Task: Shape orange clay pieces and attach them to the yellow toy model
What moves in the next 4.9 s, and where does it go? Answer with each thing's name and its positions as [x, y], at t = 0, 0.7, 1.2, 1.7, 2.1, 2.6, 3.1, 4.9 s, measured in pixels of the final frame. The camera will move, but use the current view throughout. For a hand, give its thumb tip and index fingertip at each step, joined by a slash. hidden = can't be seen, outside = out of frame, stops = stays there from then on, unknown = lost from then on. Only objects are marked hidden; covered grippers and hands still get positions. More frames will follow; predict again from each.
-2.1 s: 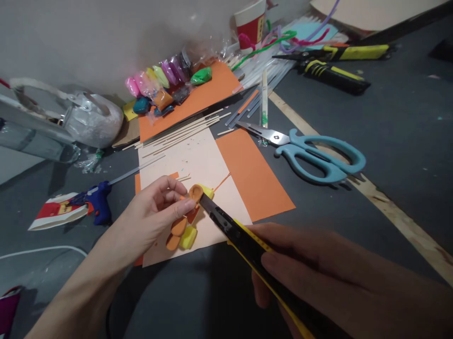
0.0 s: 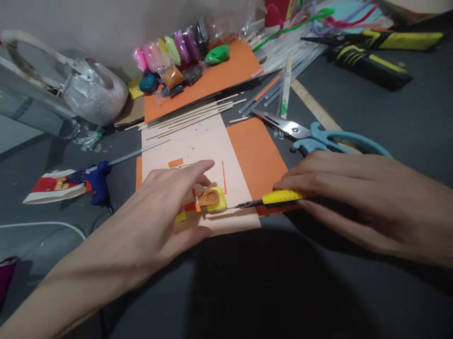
orange and yellow clay toy model: [200, 203] [202, 205] [204, 205] [203, 204] [202, 205] [201, 208] [192, 213] hidden
yellow and black utility knife: [290, 197] [292, 197] [289, 185] [291, 184] [291, 184] [346, 105] [359, 93] hidden
left hand: [206, 225]/[211, 167] [205, 206]/[217, 178] [209, 201]/[212, 168] [213, 198]/[215, 157] [202, 202]/[210, 169] [200, 206]/[214, 175] [187, 212]/[201, 177] unknown
right hand: [303, 197]/[276, 194] [310, 198]/[281, 192] [305, 189]/[284, 185] [309, 196]/[285, 187] [307, 195]/[280, 186] [377, 100]/[351, 100] [383, 87]/[367, 89] [253, 51]/[253, 39]

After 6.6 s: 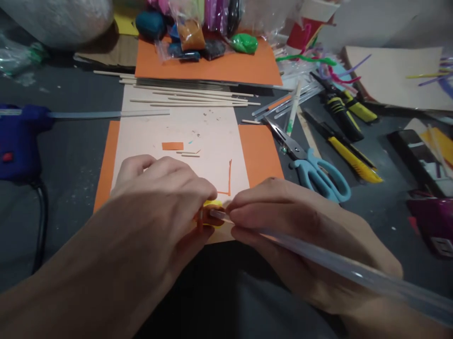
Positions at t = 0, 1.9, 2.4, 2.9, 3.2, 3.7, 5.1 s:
long translucent glue stick: [340, 266] hidden hidden [326, 259] [325, 257] [323, 245] [286, 108]

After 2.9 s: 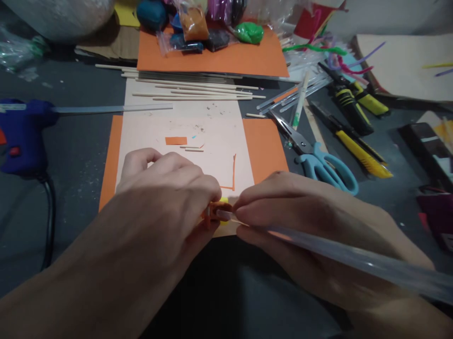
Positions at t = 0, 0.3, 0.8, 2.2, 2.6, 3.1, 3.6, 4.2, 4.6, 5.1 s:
long translucent glue stick: [340, 252] [339, 250] [337, 238] [296, 97] [360, 189] [361, 184] [361, 175] [361, 172] [365, 173] [364, 175]
left hand: [218, 202]/[208, 217] [216, 204]/[211, 218] [217, 205]/[207, 217] [207, 202]/[214, 198] [213, 207]/[207, 217] [214, 206]/[207, 226] [214, 207]/[205, 222] [215, 212]/[212, 216] [212, 212]/[216, 214] [215, 209]/[216, 222]
right hand: [240, 223]/[239, 224] [227, 225]/[239, 228] [221, 217]/[242, 222] [270, 155]/[280, 175] [248, 196]/[254, 209] [241, 195]/[245, 204] [244, 195]/[255, 208] [243, 196]/[252, 208] [245, 197]/[252, 210] [241, 197]/[251, 211]

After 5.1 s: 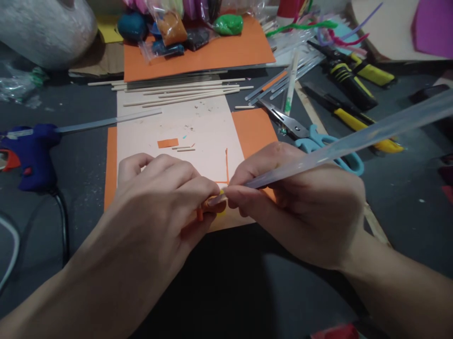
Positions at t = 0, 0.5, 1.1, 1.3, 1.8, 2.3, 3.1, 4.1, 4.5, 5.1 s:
long translucent glue stick: [333, 152] [336, 165] [334, 197] [335, 193] [334, 203] [335, 193] [334, 210] [333, 204] [340, 151] [279, 91]
left hand: [207, 204]/[207, 216] [205, 202]/[210, 213] [210, 196]/[204, 214] [210, 200]/[206, 214] [211, 199]/[204, 217] [208, 205]/[206, 215] [208, 200]/[203, 202] [204, 202]/[201, 209] stops
right hand: [222, 189]/[234, 201] [227, 188]/[235, 203] [226, 200]/[240, 217] [224, 197]/[240, 214] [222, 203]/[234, 213] [228, 198]/[240, 215] [218, 198]/[226, 210] [221, 199]/[222, 206] [251, 163]/[260, 182] [241, 157]/[257, 173]

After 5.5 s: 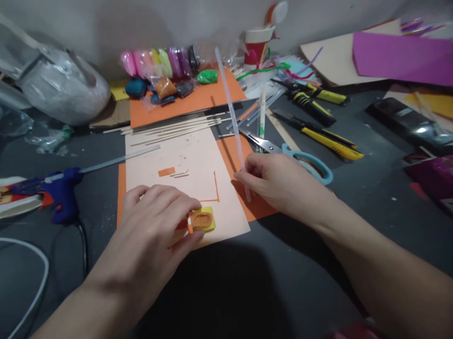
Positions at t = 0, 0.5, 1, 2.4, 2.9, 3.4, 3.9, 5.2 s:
orange and yellow clay toy model: [193, 221] [191, 225] [185, 222] [171, 213] [155, 216] [102, 219] [115, 213] [126, 227]
long translucent glue stick: [234, 122] [219, 129] stops
left hand: [194, 222]/[198, 217] [198, 223]/[200, 218] [192, 224]/[191, 211] [191, 302]/[198, 282] [155, 213]/[191, 196] [95, 198]/[135, 195] [110, 206]/[146, 194] [136, 208]/[143, 209]
right hand: [239, 173]/[251, 186] [222, 208]/[220, 211] [205, 220]/[206, 217] [197, 224]/[204, 213] [187, 243]/[199, 239] [197, 233]/[196, 236] [144, 238]/[132, 231] [152, 227]/[143, 225]

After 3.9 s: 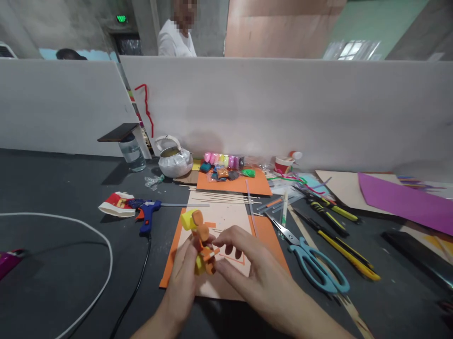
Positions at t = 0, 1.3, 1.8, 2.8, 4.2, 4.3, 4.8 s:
orange and yellow clay toy model: [200, 240] [205, 250] [200, 252] [201, 254] [211, 261] [212, 263] [217, 268]
left hand: [198, 235]/[207, 236] [214, 241]/[212, 244] [218, 244]/[219, 251] [221, 247]/[219, 251] [218, 255]/[229, 258] [222, 259]/[232, 261] [229, 263]/[238, 278]
right hand: [219, 257]/[213, 252] [233, 250]/[227, 249] [224, 260]/[217, 261] [221, 261]/[221, 273] [230, 243]/[220, 245] [229, 248]/[216, 247] [221, 252]/[218, 263]

